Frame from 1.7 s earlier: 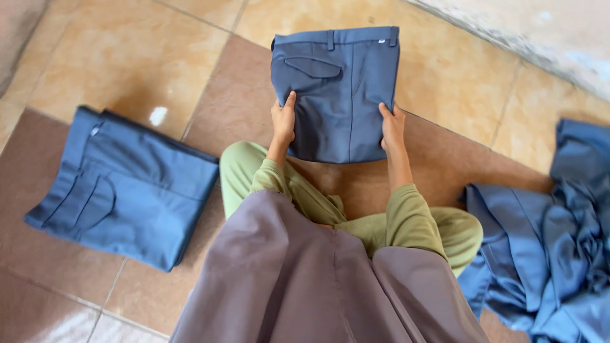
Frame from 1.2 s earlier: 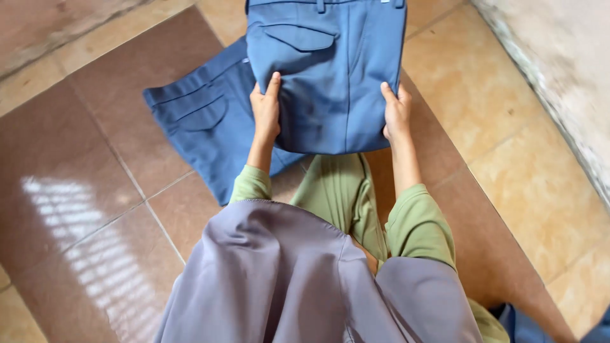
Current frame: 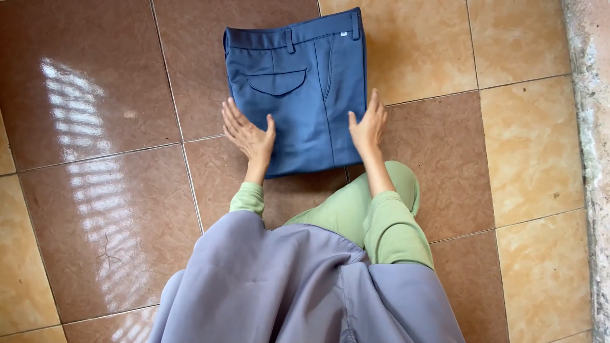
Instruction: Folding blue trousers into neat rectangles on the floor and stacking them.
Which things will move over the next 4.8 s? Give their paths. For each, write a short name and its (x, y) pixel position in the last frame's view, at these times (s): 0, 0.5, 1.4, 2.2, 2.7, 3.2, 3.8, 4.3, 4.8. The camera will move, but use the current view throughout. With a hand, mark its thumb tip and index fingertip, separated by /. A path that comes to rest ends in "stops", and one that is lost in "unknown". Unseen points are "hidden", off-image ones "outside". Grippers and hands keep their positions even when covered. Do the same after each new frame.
blue trousers: (298, 95) (323, 96) stops
left hand: (271, 117)/(230, 100) (310, 120)/(289, 98) (316, 118)/(296, 96) (426, 137)/(418, 113) (485, 200)/(484, 175) (494, 279)/(501, 256) outside/(505, 331) outside outside
right hand: (350, 115)/(375, 91) (308, 122)/(320, 97) (316, 126)/(327, 102) (437, 144)/(460, 133) (494, 212)/(519, 210) (504, 294)/(524, 301) outside outside outside

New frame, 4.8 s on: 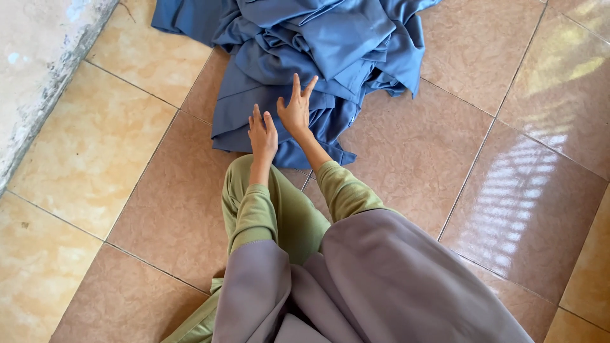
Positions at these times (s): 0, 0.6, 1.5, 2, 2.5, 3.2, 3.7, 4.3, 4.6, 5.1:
blue trousers: (300, 55) (314, 53) (327, 93) (264, 138) (170, 179) (100, 282) (115, 271) (124, 280) (136, 267) (128, 289)
left hand: (267, 112)/(257, 104) (265, 109)/(262, 105) (311, 136)/(306, 126) (196, 143)/(204, 140) (91, 187)/(82, 202) (29, 339)/(14, 342) (110, 309)/outside (111, 273)/(112, 262) (102, 311)/(99, 305) (107, 300)/(121, 286)
right hand: (283, 100)/(296, 73) (322, 67)/(332, 73) (287, 76)/(321, 35) (302, 66)/(324, 60) (193, 119)/(209, 106) (94, 168)/(93, 174) (82, 186)/(69, 187) (97, 231)/(78, 203) (180, 174)/(178, 164) (149, 224)/(144, 225)

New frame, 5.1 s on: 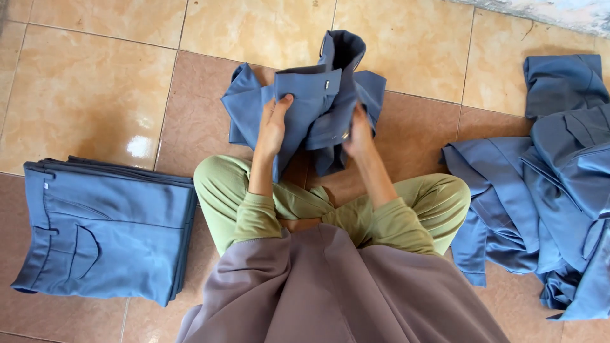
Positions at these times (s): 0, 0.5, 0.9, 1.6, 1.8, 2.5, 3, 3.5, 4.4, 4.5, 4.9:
blue trousers: (307, 110) (305, 113) (308, 102) (303, 79) (310, 73) (360, 44) (319, 54) (329, 95) (272, 89) (272, 89) (272, 95)
left hand: (294, 96)/(287, 96) (287, 103)/(285, 86) (317, 97)/(310, 78) (264, 31)/(292, 27) (254, 20)/outside unknown
right hand: (348, 101)/(343, 96) (329, 115)/(337, 104) (318, 102)/(340, 73) (299, 148)/(325, 116) (302, 128)/(329, 113) (511, 19)/outside (413, 99)/(409, 92) (393, 145)/(394, 120) (384, 144)/(385, 120) (378, 147)/(383, 122) (425, 122)/(445, 114)

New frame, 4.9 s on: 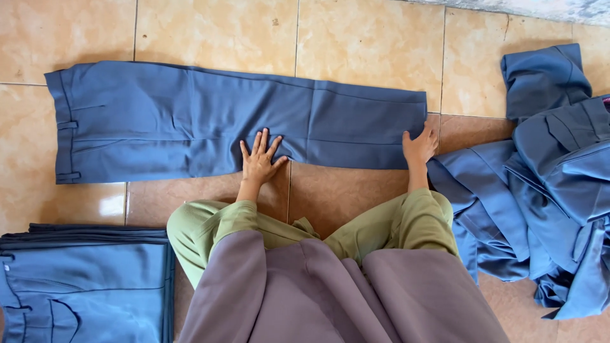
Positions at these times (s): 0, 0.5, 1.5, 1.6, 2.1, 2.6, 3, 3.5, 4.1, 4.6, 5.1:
blue trousers: (238, 124) (244, 120) (250, 121) (248, 122) (238, 126) (237, 125) (244, 122) (246, 122) (240, 131) (239, 126) (237, 125)
left hand: (287, 158)/(280, 137) (285, 160)/(278, 134) (273, 119)/(268, 111) (266, 108)/(264, 98) (260, 90)/(259, 86) (273, 97)/(261, 76) (252, 166)/(238, 169) (201, 170)/(203, 163) (202, 157)/(187, 174) (248, 162)/(211, 148) (285, 151)/(263, 124)
right hand: (406, 133)/(426, 123) (419, 110)/(428, 109) (434, 117)/(441, 116) (428, 124)/(438, 123) (420, 141)/(430, 134) (421, 138)/(428, 132) (414, 133)/(424, 132) (400, 147)/(388, 157) (402, 152)/(399, 159) (415, 153)/(429, 158) (294, 148)/(298, 127)

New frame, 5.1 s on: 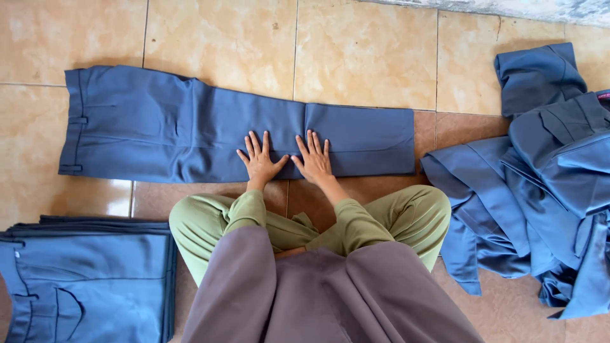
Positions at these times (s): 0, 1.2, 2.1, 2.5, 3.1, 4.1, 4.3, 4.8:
blue trousers: (240, 133) (238, 134) (213, 134) (210, 130) (269, 133) (247, 131) (261, 132) (270, 143)
left hand: (287, 158)/(265, 131) (287, 154)/(263, 130) (290, 137)/(281, 128) (286, 161)/(272, 150) (344, 163)/(336, 153) (255, 153)/(246, 151) (270, 157)/(260, 154) (305, 170)/(284, 140)
right hand: (295, 154)/(299, 134) (392, 140)/(406, 135) (350, 143)/(357, 142) (335, 152)/(343, 145) (401, 146)/(406, 144) (359, 146)/(363, 145) (374, 146)/(375, 145) (329, 154)/(338, 135)

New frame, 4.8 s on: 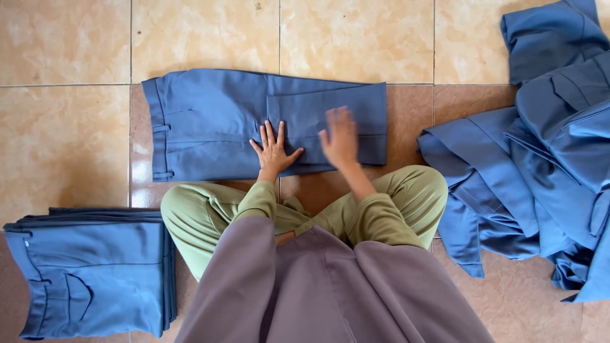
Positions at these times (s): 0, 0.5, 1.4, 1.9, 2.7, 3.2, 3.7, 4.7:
blue trousers: (267, 124) (267, 124) (267, 124) (266, 123) (316, 121) (300, 127) (292, 127) (331, 127)
right hand: (323, 133)/(331, 113) (338, 120)/(343, 99) (336, 139)/(358, 110) (379, 120)/(388, 117) (417, 110)/(409, 98) (332, 145)/(330, 125) (366, 127)/(370, 122) (385, 123)/(403, 119)

